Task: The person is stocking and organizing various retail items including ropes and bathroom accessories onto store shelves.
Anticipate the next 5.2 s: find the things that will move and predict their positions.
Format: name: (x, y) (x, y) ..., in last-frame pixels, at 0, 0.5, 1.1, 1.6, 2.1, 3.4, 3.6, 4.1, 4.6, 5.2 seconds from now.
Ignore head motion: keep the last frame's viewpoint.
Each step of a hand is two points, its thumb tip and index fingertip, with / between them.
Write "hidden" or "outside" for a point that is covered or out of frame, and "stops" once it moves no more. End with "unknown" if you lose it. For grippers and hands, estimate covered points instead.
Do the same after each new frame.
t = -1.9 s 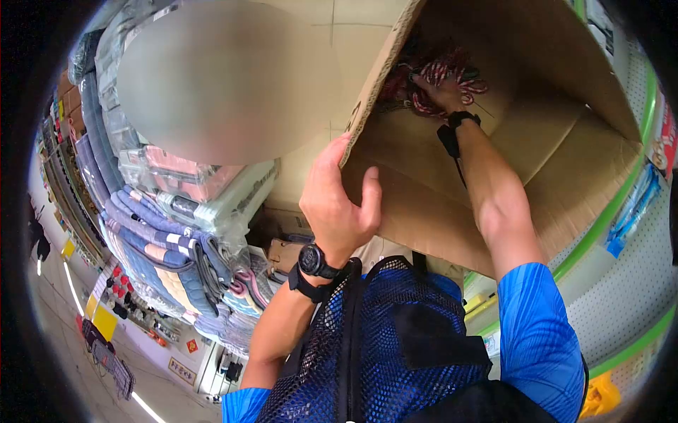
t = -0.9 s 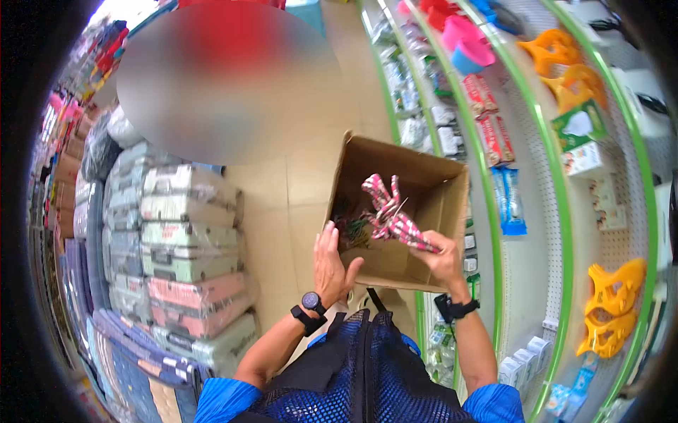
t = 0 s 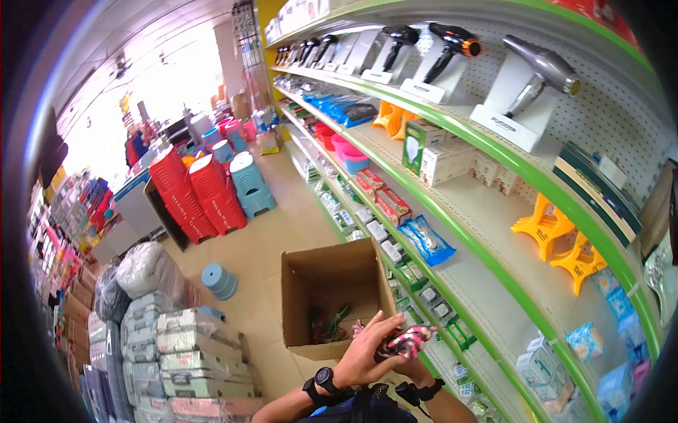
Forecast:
thick pink, white and black rope bundle: (403, 342) (417, 349) (433, 413) outside outside (439, 420) outside outside outside outside
left hand: (401, 359)/(397, 318) (389, 383)/(394, 346) (377, 412)/(391, 396) outside/(427, 408) (405, 395)/(409, 384) (452, 391)/(459, 386) (451, 387)/(465, 390) outside/(464, 394) (460, 398)/(467, 392) (463, 416)/(478, 389)
right hand: (370, 353)/(369, 328) (398, 349)/(401, 339) (434, 407)/(432, 404) outside outside outside/(455, 410) outside/(465, 403) outside/(478, 401) outside/(467, 398) outside

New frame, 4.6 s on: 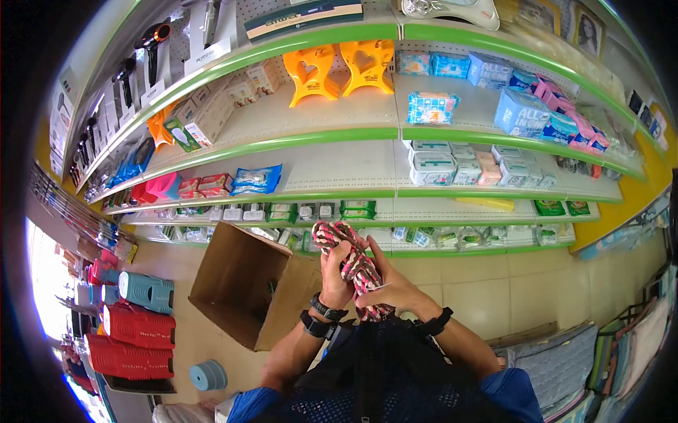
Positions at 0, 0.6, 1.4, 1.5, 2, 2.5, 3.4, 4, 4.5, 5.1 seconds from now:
open cardboard box: (256, 286) (256, 286) (256, 286) (246, 282) (246, 280) (244, 281) (241, 277) (238, 274) (231, 275) (232, 286)
thick pink, white and black rope bundle: (359, 270) (376, 278) (385, 277) (378, 264) (320, 212) (285, 172) (291, 179) stops
left hand: (345, 241)/(351, 232) (367, 250)/(363, 222) (270, 284)/(264, 284) (260, 290)/(253, 290) (258, 295)/(261, 301) (259, 297)/(261, 302) (259, 296)/(262, 305) (259, 296)/(262, 304) (235, 309)/(223, 310) (236, 328)/(230, 332)
right hand: (357, 300)/(366, 236) (380, 302)/(371, 284) (384, 288)/(380, 288) (376, 274)/(374, 277) (312, 219)/(314, 224) (280, 177)/(282, 176) (292, 190)/(289, 165) (281, 187)/(285, 163) (244, 221)/(237, 206) (262, 294)/(265, 285)

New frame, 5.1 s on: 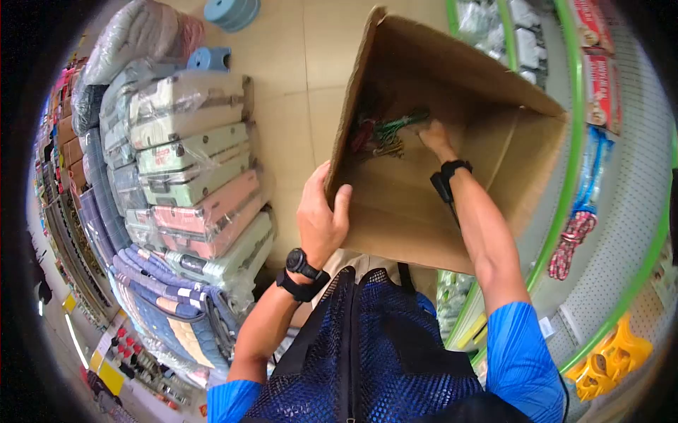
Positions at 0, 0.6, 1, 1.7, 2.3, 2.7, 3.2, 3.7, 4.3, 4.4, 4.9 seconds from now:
open cardboard box: (440, 148) (427, 140) (437, 139) (437, 147) (438, 153) (445, 151) (438, 134) stops
green bungee cord bundle: (400, 124) (404, 127) (381, 116) (382, 113) (391, 123) (448, 144) (575, 411) outside outside outside outside
red bungee cord bundle: (362, 135) hidden hidden hidden (380, 128) (426, 146) (579, 353) outside outside outside (549, 376)
red bungee cord bundle: hidden hidden hidden hidden (373, 126) (414, 137) (563, 333) (568, 398) (578, 404) (580, 406) (559, 357)
yellow bungee cord bundle: (388, 148) hidden hidden hidden hidden (392, 138) (460, 298) (485, 294) (497, 377) (509, 379) (528, 325)
left hand: (345, 185)/(328, 163) (351, 198)/(334, 166) (351, 199)/(334, 169) unknown
right hand: (411, 126)/(425, 119) (405, 117)/(409, 125) (372, 109)/(376, 114) (363, 115)/(370, 121) (375, 118)/(377, 117) (422, 146)/(411, 137) (575, 361)/(591, 278) (586, 413)/(598, 372) (597, 401)/(610, 398) (594, 403)/(604, 397) (547, 388)/(574, 357)

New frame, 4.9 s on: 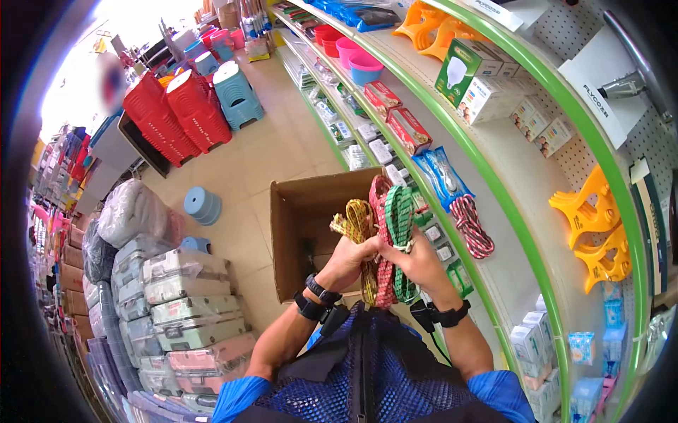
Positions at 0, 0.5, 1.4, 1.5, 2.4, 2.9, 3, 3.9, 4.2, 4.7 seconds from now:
green bungee cord bundle: (400, 241) (420, 251) (506, 291) stops
red bungee cord bundle: (386, 243) (362, 257) (367, 342) (369, 349) (386, 359) (391, 351) (394, 352) (465, 347) (497, 329) (515, 288)
red bungee cord bundle: (379, 233) (354, 244) (347, 328) (348, 336) (362, 346) (368, 339) (370, 339) (447, 324) (418, 325) (386, 341)
yellow bungee cord bundle: (361, 243) (337, 241) (328, 324) (329, 334) (345, 345) (352, 336) (355, 336) (437, 329) (407, 328) (376, 344)
left hand: (384, 244)/(388, 222) (360, 250)/(366, 243) (343, 323)/(347, 317) (345, 333)/(348, 326) (358, 344)/(362, 337) (366, 336)/(368, 330) (370, 337)/(371, 330) (451, 338)/(450, 326) (425, 325)/(421, 320) (391, 337)/(386, 331)
right hand: (386, 245)/(388, 224) (412, 250)/(406, 238) (495, 296)/(504, 289) (491, 294)/(499, 287) (500, 306)/(502, 287) (499, 303)/(505, 289) (495, 303)/(506, 289) (455, 332)/(444, 325) (491, 313)/(486, 308) (513, 274)/(521, 263)

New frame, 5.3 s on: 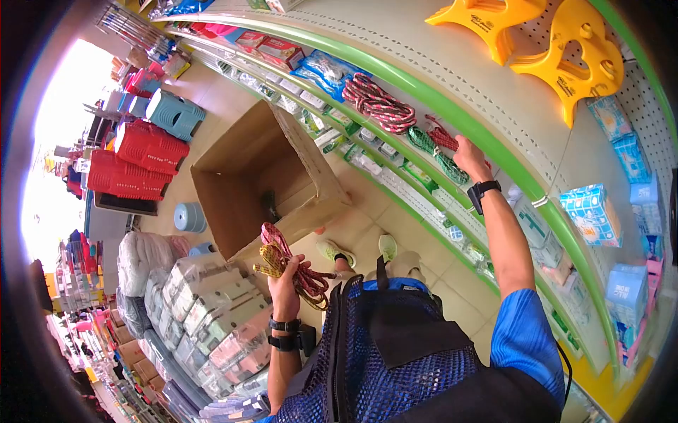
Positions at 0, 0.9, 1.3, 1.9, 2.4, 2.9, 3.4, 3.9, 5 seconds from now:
red bungee cord bundle: (292, 263) (318, 224) (357, 202) (438, 129) (436, 134) (439, 138) stops
yellow bungee cord bundle: (281, 269) (302, 233) (316, 252) (287, 282) (287, 275) (292, 270) (308, 230) (418, 145) (452, 132)
left hand: (293, 256)/(293, 253) (323, 229)/(322, 212) (328, 238)/(326, 220) (289, 261)/(288, 251) (292, 256)/(289, 247) (297, 250)/(296, 242) (295, 211)/(302, 197) (301, 260)/(306, 254) (309, 302)/(310, 304)
right hand: (460, 146)/(458, 136) (335, 245)/(323, 222) (367, 213)/(357, 207) (449, 147)/(447, 127) (456, 148)/(454, 130) (451, 150)/(455, 135) (335, 247)/(322, 226) (431, 166)/(421, 148) (468, 134)/(471, 134)

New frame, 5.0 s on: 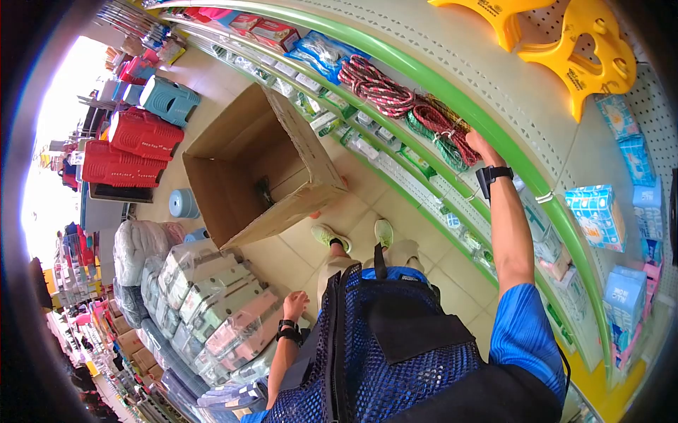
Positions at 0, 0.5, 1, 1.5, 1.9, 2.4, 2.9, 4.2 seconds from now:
green bungee cord bundle: (264, 192) (264, 192) (264, 192) (264, 192) (264, 192) (271, 201) (264, 170) (450, 120)
left hand: (303, 290)/(304, 291) (298, 290)/(301, 291) (263, 260)/(268, 263) (237, 154)/(240, 156) (280, 194)/(282, 193) (287, 204)/(285, 207) (271, 172)/(274, 171) (231, 222)/(233, 220)
right hand: (470, 121)/(473, 121) (452, 116)/(460, 112) (447, 118)/(458, 105) (398, 198)/(402, 186) (399, 301)/(406, 298) (399, 297)/(406, 298) (370, 252)/(374, 249) (460, 129)/(468, 110)

